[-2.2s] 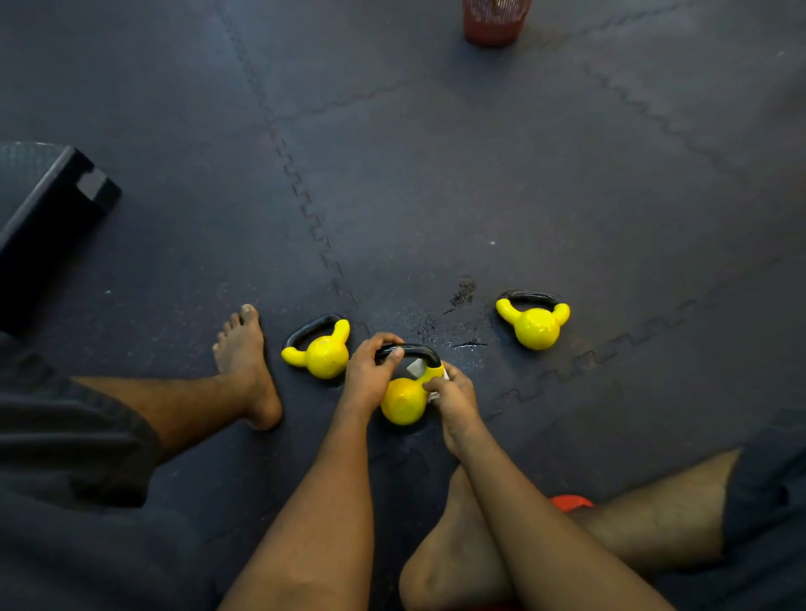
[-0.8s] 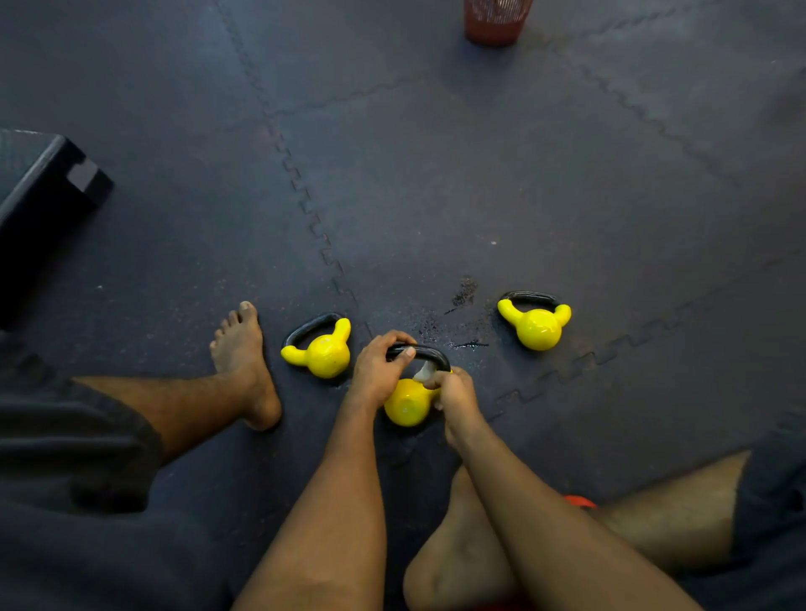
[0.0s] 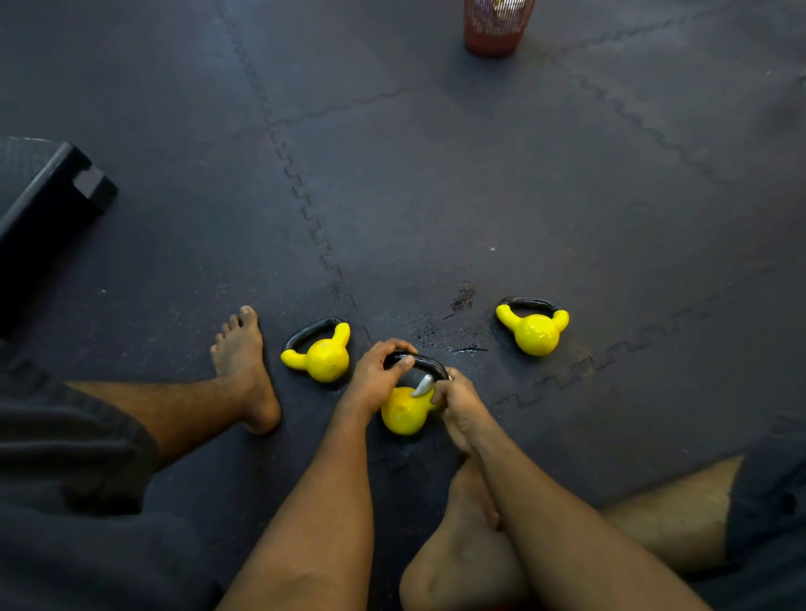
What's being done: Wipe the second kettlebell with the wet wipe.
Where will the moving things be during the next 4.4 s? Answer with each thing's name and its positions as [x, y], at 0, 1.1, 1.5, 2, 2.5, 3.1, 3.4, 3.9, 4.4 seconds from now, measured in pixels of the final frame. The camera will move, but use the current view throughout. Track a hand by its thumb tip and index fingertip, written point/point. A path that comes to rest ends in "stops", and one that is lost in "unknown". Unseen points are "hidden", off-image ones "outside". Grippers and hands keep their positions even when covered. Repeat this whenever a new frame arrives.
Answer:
white wet wipe: [426, 385] [437, 383] [449, 382] [453, 385] [449, 386] [448, 384] stops
left hand: [408, 359]/[413, 353] [404, 359]/[414, 351] [414, 358]/[426, 352] [420, 359]/[431, 354] [414, 361]/[426, 355] [417, 363]/[428, 356] [406, 362]/[417, 355] [401, 364]/[412, 355] [396, 363]/[406, 354]
right hand: [432, 400]/[427, 381] [447, 409]/[432, 392] [451, 410]/[435, 389] [451, 415]/[436, 394] [453, 416]/[434, 388] [447, 414]/[434, 394] [464, 428]/[431, 388] [466, 427]/[434, 388] [453, 457]/[435, 383]

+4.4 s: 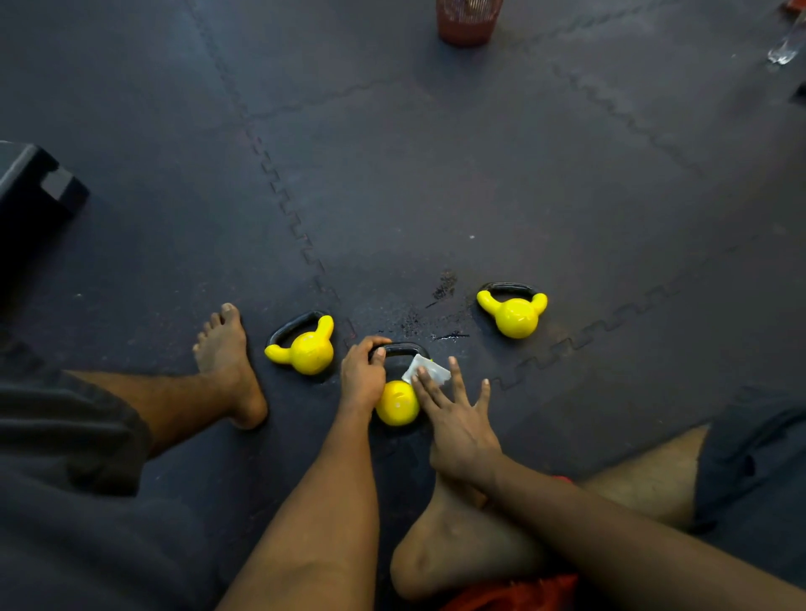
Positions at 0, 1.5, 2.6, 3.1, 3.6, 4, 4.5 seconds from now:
left hand: [379, 352]/[389, 343] [373, 353]/[380, 344] [377, 358]/[390, 351] [384, 361]/[400, 356] [394, 357]/[407, 350] [396, 359]/[408, 355] [391, 363]/[407, 360]
right hand: [438, 440]/[418, 369] [405, 418]/[418, 365] [422, 390]/[414, 369] [418, 389]/[419, 377] [428, 371]/[432, 362] [425, 365]/[431, 366] [419, 391]/[421, 378]

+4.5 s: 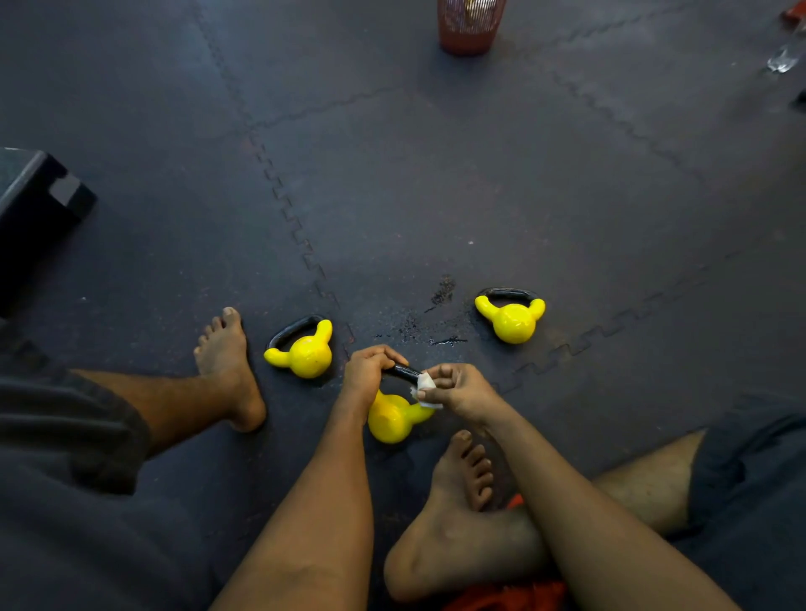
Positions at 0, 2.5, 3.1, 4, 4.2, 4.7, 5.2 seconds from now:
yellow kettlebell with black handle: [394, 407] [377, 405] [404, 381] [391, 383] stops
white wet wipe: [426, 389] [435, 389] [458, 376] [410, 353] [411, 352] [421, 371] [422, 347]
left hand: [388, 367]/[404, 364] [393, 368]/[382, 380] [414, 356]/[397, 378] [383, 349]/[376, 369] [385, 351]/[379, 370] [388, 350]/[383, 372] [395, 338]/[392, 361]
right hand: [415, 395]/[418, 382] [438, 377]/[440, 385] [455, 361]/[465, 366] [416, 367]/[408, 369] [418, 364]/[408, 368] [421, 370]/[412, 375] [431, 358]/[422, 349]

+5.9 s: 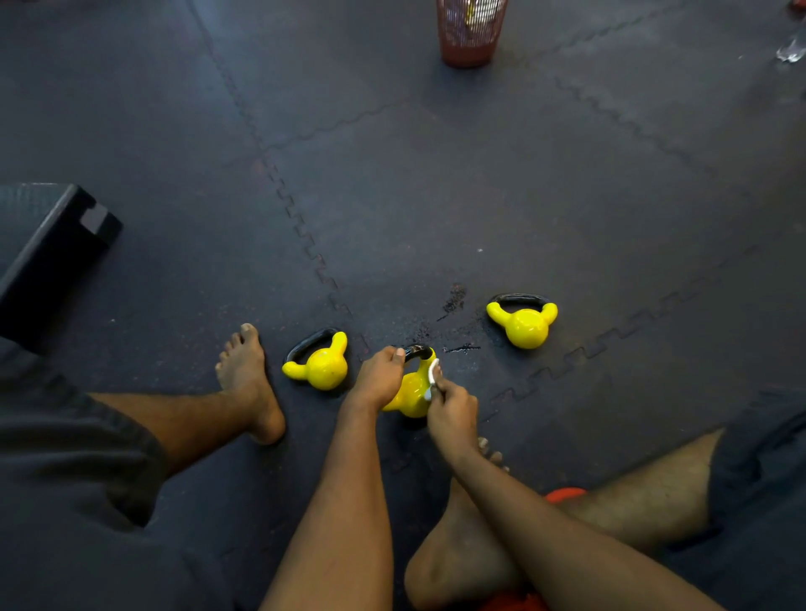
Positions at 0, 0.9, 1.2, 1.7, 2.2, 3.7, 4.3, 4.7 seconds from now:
white wet wipe: [432, 375] [427, 374] [443, 354] [433, 357] [441, 361] [438, 364] [444, 369] [443, 371]
left hand: [399, 348]/[402, 366] [401, 352]/[403, 351] [403, 348]/[406, 347] [391, 350]/[399, 349] [404, 341]/[415, 339] stops
right hand: [436, 380]/[429, 377] [438, 381]/[434, 377] [452, 370]/[447, 362] [441, 401]/[425, 357] [456, 388]/[434, 357] [449, 386]/[435, 373] [456, 387]/[438, 373] [454, 389]/[428, 363]

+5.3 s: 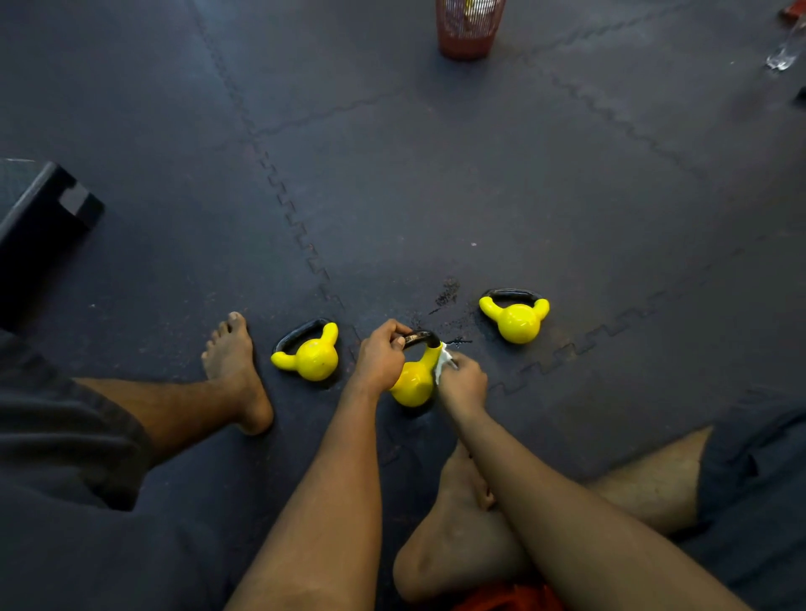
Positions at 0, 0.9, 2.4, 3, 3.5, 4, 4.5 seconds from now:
white wet wipe: [445, 364] [421, 357] [433, 363] [436, 365] [446, 360] [438, 355] [438, 355]
right hand: [448, 363]/[444, 357] [418, 371]/[414, 363] [418, 375]/[439, 356] [419, 380]/[424, 364] [436, 368]/[433, 366] [432, 363]/[434, 341] [433, 365]/[444, 336]

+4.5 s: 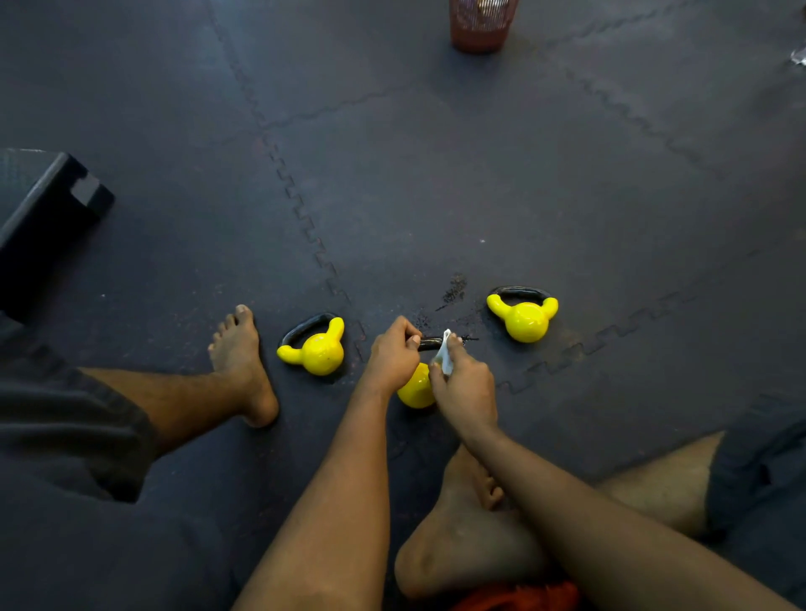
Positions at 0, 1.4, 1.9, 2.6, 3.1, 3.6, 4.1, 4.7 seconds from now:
yellow kettlebell with black handle: [418, 377] [418, 379] [431, 374] [439, 369] [427, 385] [438, 379] stops
white wet wipe: [445, 353] [450, 362] [472, 387] [476, 376] [459, 406] [477, 389] [468, 388] [471, 375]
left hand: [414, 338]/[417, 341] [414, 345]/[420, 347] [417, 337]/[423, 336] [441, 379]/[416, 345] [412, 347]/[417, 354] [425, 339]/[423, 355] stops
right hand: [438, 363]/[450, 334] [446, 362]/[440, 351] [455, 382]/[458, 375] [460, 372]/[468, 371] [445, 397]/[454, 391] [459, 390]/[467, 381] [477, 401]/[475, 370] [473, 412]/[463, 364]

